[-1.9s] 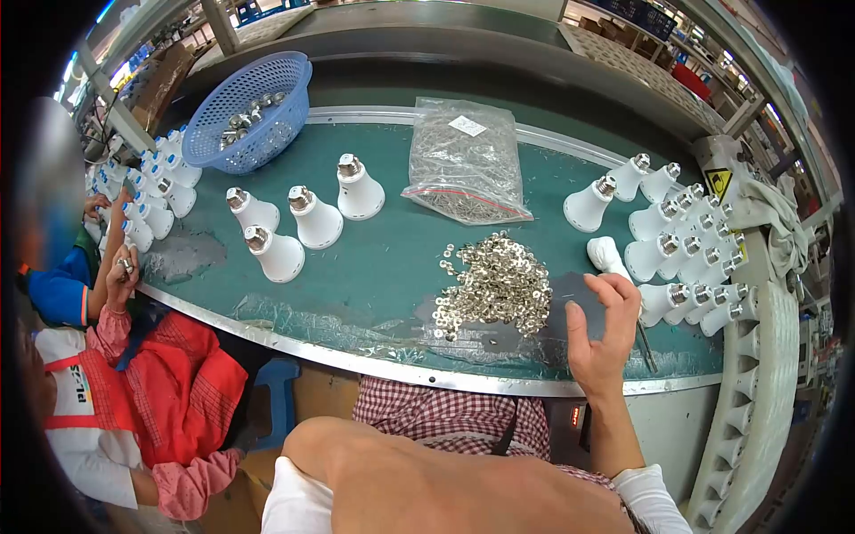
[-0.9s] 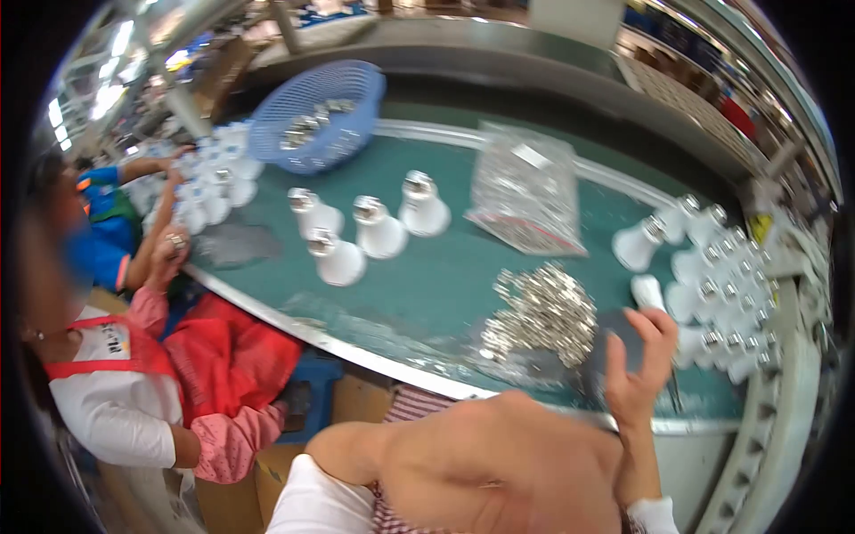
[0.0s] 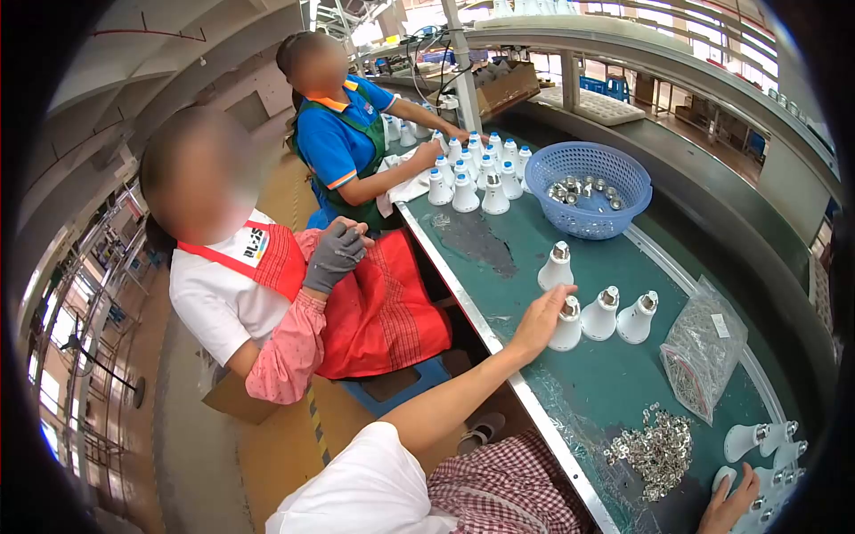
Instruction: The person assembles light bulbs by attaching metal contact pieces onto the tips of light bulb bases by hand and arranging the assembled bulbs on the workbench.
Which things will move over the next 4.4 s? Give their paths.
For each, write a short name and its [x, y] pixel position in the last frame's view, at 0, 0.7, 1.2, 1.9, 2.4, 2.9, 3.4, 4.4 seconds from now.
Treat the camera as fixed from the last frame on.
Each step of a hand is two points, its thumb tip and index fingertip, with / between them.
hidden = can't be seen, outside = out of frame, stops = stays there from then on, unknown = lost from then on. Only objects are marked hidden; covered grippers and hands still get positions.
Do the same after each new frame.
white light bulb: [564, 326] [587, 361] stops
small metal contact piece: hidden hidden hidden [645, 418] [602, 323] [609, 336] [607, 343] hidden
left hand: [556, 285]/[573, 287] [644, 452]/[663, 423] [650, 441]/[650, 431] [634, 422]/[639, 413] [591, 323]/[596, 318] [595, 336]/[606, 332] [602, 337]/[601, 334] [608, 340]/[607, 345]
right hand: [730, 472]/[749, 457] [723, 484]/[740, 465] [722, 484]/[740, 465] [722, 484]/[736, 468] [718, 481]/[735, 466] [718, 481]/[734, 466] [717, 505]/[737, 485] [700, 517]/[726, 500]

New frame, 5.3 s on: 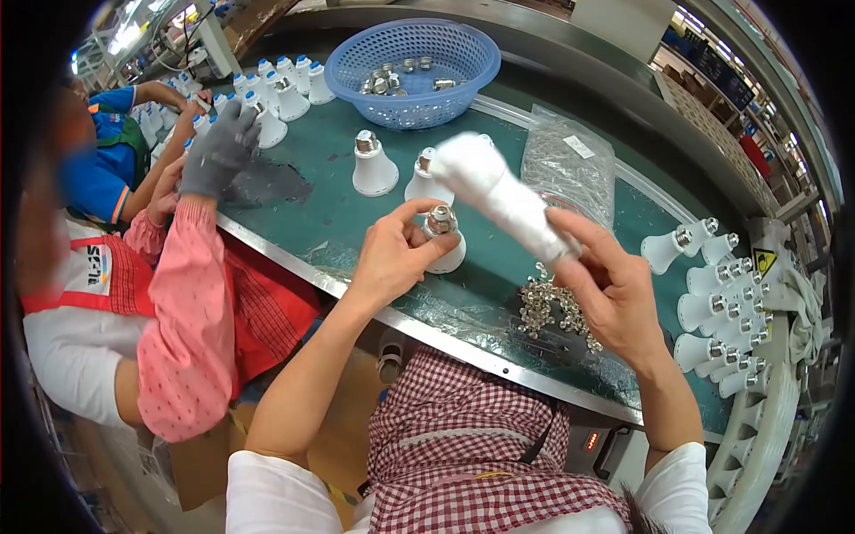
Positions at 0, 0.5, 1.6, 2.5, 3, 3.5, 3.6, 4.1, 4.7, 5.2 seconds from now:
white light bulb: [444, 240] [442, 241] [685, 271] [694, 270] stops
white light bulb: [476, 170] [476, 170] [476, 170] [491, 191] [506, 224] stops
white cloth-wrapped mallet: [505, 200] [471, 204] [684, 324] [640, 240] [638, 248] [653, 255] [654, 253] [657, 252] [651, 254] [650, 254]
small metal contact piece: [440, 212] hidden [685, 253] hidden hidden hidden hidden hidden hidden hidden
small metal contact piece: hidden hidden hidden hidden hidden hidden hidden hidden [541, 292] [500, 206]
left hand: [450, 239]/[439, 213] [451, 243]/[440, 217] [674, 285]/[674, 230] [505, 183]/[482, 131] [556, 267]/[559, 258] [555, 264]/[554, 256] [556, 265]/[557, 259] [556, 265]/[558, 256] [535, 296]/[535, 287] [499, 213]/[499, 208]
right hand: [554, 278]/[549, 223] [529, 263]/[513, 212] [677, 369]/[691, 345] [649, 285]/[657, 260] [645, 292]/[653, 268] [655, 296]/[666, 271] [653, 300]/[664, 274] [659, 298]/[670, 274] stops

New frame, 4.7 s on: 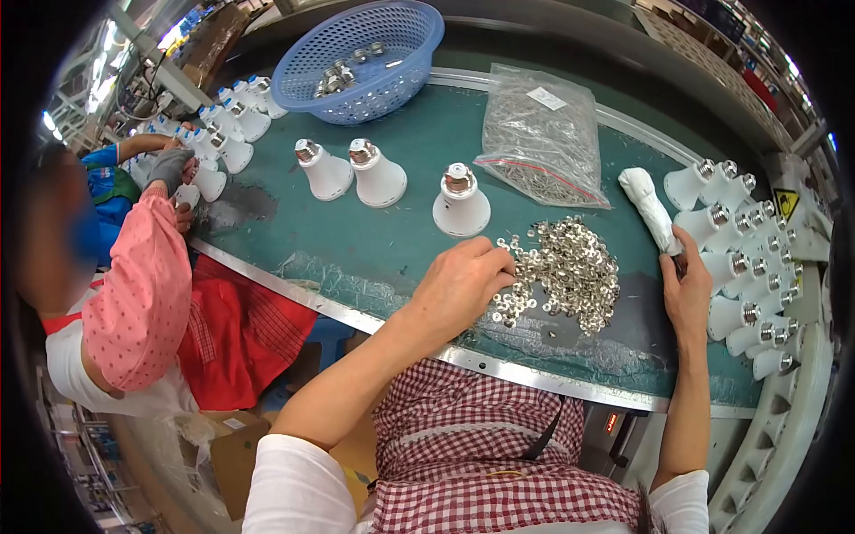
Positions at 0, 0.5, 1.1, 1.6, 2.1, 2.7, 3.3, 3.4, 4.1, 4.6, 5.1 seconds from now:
white light bulb: [460, 203] [460, 203] [460, 203] [460, 203] [460, 203] [460, 203] [465, 203] [463, 203] [519, 193] [698, 268] [700, 246]
white cloth-wrapped mallet: [651, 210] [649, 210] [649, 211] [649, 212] [650, 212] [640, 211] [534, 160] [516, 126] [662, 187] [666, 309] [661, 240]
small metal contact piece: [514, 274] [438, 187] [461, 163] [464, 163] hidden hidden [464, 168] [464, 168] [516, 156] hidden hidden
left hand: [508, 279]/[507, 268] [436, 196]/[438, 189] [448, 164]/[451, 152] [449, 170]/[459, 155] [462, 166]/[457, 170] [467, 161]/[468, 171] [477, 203]/[460, 176] [477, 202]/[457, 176] [530, 201]/[514, 162] [699, 268]/[697, 229] [372, 173]/[330, 139]
right hand: [668, 259]/[676, 229] [668, 259]/[677, 229] [667, 259]/[676, 229] [668, 259]/[676, 229] [670, 259]/[676, 230] [666, 262]/[674, 232] [598, 219]/[585, 184] [582, 208]/[577, 164] [683, 268]/[697, 227] [681, 358]/[692, 330] [682, 295]/[687, 268]

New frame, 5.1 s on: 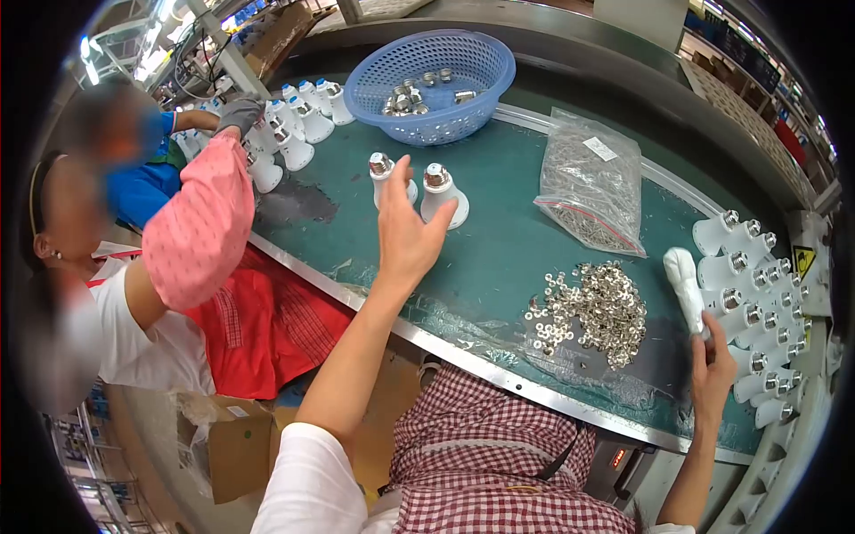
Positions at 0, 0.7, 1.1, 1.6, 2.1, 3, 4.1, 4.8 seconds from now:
white cloth-wrapped mallet: [685, 290] [665, 257] stops
small metal contact piece: hidden hidden hidden hidden hidden [572, 300] [529, 206] hidden
left hand: [445, 197]/[409, 159] [580, 290]/[583, 281] [568, 283]/[568, 278] [581, 315]/[582, 295] [567, 316]/[572, 304] [565, 315]/[563, 300] [522, 205]/[526, 183] [523, 218]/[518, 193]
right hand: [699, 340]/[706, 316] [680, 303]/[687, 280] [679, 304]/[686, 280] [682, 306]/[688, 282] [685, 305]/[687, 284] [682, 305]/[688, 283] [683, 306]/[689, 281] [682, 308]/[685, 287]

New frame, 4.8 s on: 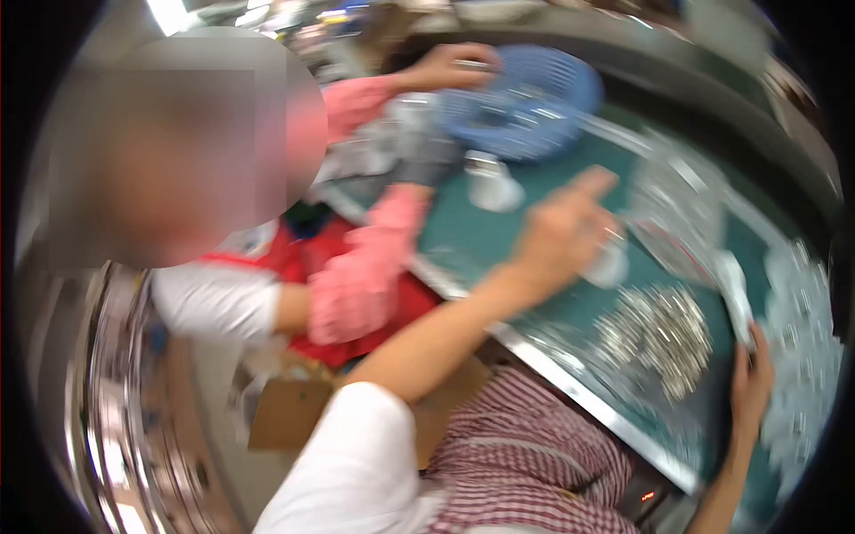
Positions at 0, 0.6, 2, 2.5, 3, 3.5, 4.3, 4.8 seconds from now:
white light bulb: [605, 260] [605, 260] [603, 253] [603, 255] [742, 280] [765, 304] [765, 292] [765, 292]
white light bulb: [492, 184] [492, 184] [492, 184] [492, 184] [492, 184] [492, 184] [492, 184] [595, 249]
white cloth-wrapped mallet: [735, 296] [737, 295] [663, 214] [651, 231] [743, 387] [759, 388] [739, 318] [728, 271]
small metal contact piece: hidden hidden [609, 223] [611, 226] [760, 257] [780, 281] hidden hidden
left hand: [606, 228]/[604, 203] [613, 220]/[597, 167] [610, 260]/[603, 232] [611, 261]/[603, 234] [754, 287]/[749, 252] [771, 312]/[773, 283] [496, 179]/[463, 156] [590, 253]/[594, 221]
right hand: [744, 350]/[751, 328] [747, 342]/[755, 318] [695, 293]/[699, 250] [690, 297]/[687, 253] [736, 441]/[755, 414] [750, 436]/[766, 414] [745, 380]/[760, 348] [735, 328]/[747, 300]

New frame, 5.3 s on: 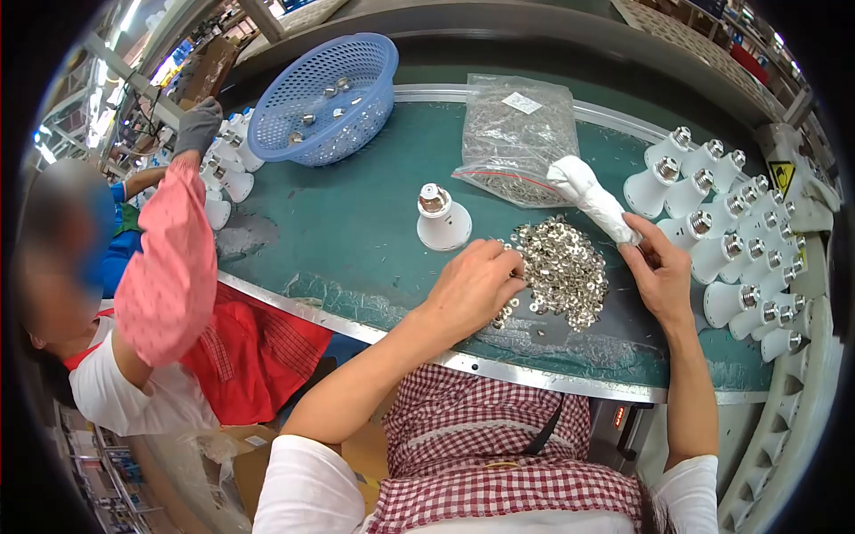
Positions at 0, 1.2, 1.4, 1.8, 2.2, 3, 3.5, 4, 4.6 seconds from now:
small metal contact piece: hidden [431, 233] [412, 217] [395, 201] [418, 174] [431, 186] [436, 190] stops
left hand: [520, 286]/[518, 265] [433, 239]/[437, 227] [410, 221]/[417, 208] [385, 198]/[394, 194] [412, 181]/[412, 163] [421, 186]/[433, 155] [426, 188]/[415, 142] [430, 181]/[429, 159] [429, 178]/[442, 185]

